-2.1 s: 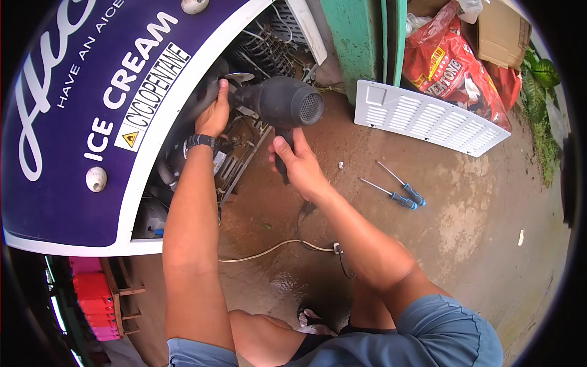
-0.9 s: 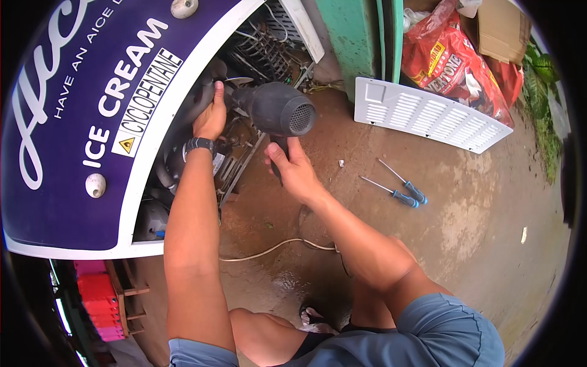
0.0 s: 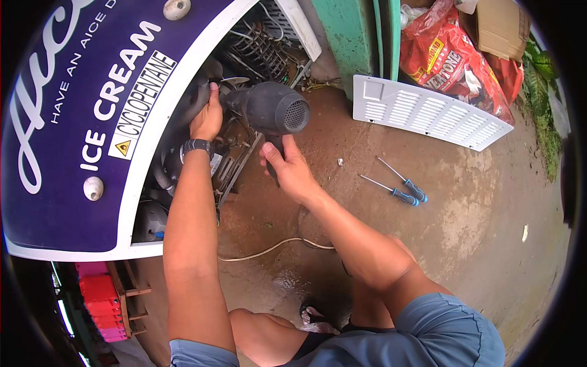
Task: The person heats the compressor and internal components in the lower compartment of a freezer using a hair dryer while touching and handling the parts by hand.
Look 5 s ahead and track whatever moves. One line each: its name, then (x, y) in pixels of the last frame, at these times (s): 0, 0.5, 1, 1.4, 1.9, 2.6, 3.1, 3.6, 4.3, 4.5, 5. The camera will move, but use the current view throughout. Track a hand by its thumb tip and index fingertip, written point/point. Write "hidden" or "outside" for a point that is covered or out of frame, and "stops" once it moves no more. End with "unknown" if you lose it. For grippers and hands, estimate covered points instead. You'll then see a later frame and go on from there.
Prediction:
black hair dryer: (271, 109) (256, 123) (256, 124) (259, 119) (233, 145) (167, 180) (167, 183) (169, 180) (173, 177) stops
left hand: (215, 82)/(206, 89) (214, 84)/(208, 91) (213, 87)/(208, 92) (213, 89)/(208, 91) (224, 154)/(208, 135) (155, 209)/(154, 183) (165, 201)/(140, 190) (172, 198)/(146, 187) (168, 194)/(169, 181) (168, 186)/(172, 171) (149, 187)/(168, 170)
right hand: (264, 143)/(267, 129) (262, 155)/(267, 130) (262, 157)/(266, 131) (263, 156)/(267, 129) (251, 174)/(250, 148) (203, 194)/(198, 172) (204, 196)/(203, 178) (209, 194)/(202, 173) (206, 191)/(197, 167) stops

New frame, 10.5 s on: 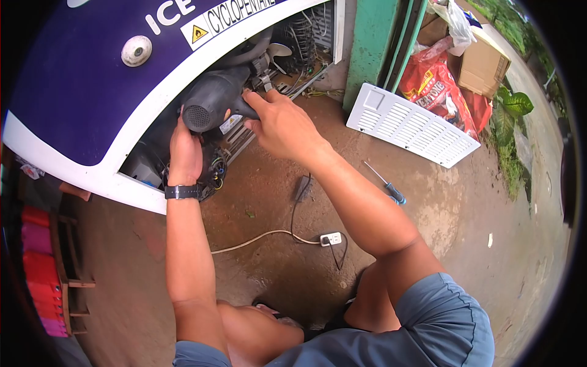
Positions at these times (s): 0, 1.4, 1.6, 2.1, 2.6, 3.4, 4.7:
black hair dryer: hidden (217, 99) (217, 99) (218, 99) (218, 99) (221, 99) (224, 108)

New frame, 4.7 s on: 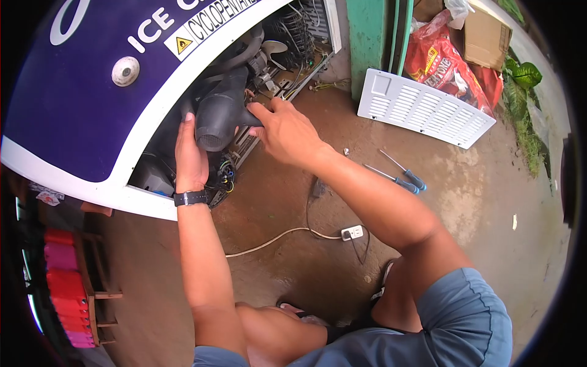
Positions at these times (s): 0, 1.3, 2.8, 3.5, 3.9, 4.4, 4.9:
black hair dryer: (223, 112) (214, 113) (224, 110) (225, 96) (253, 74) (284, 66) (294, 64)
left hand: (185, 115)/(202, 109) (182, 114)/(197, 107) (189, 115)/(200, 111) (191, 115)/(199, 109) (191, 114)/(199, 112) (197, 113)/(203, 112) (198, 112)/(204, 112)
right hand: (255, 132)/(254, 111) (248, 122)/(247, 100) (260, 122)/(256, 99) (260, 113)/(259, 94) (282, 97)/(283, 87) (298, 91)/(298, 85) (310, 91)/(308, 84)

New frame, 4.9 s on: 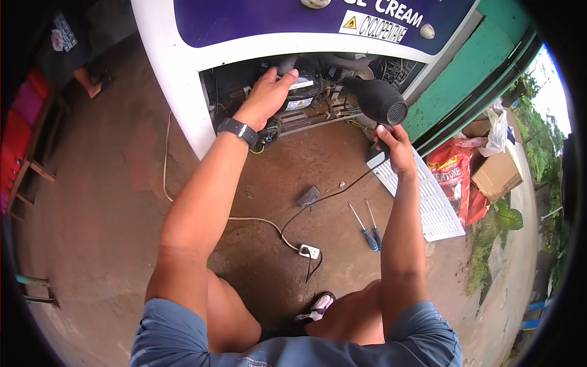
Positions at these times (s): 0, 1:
left hand: (292, 71)/(286, 75) (298, 101)/(300, 96)

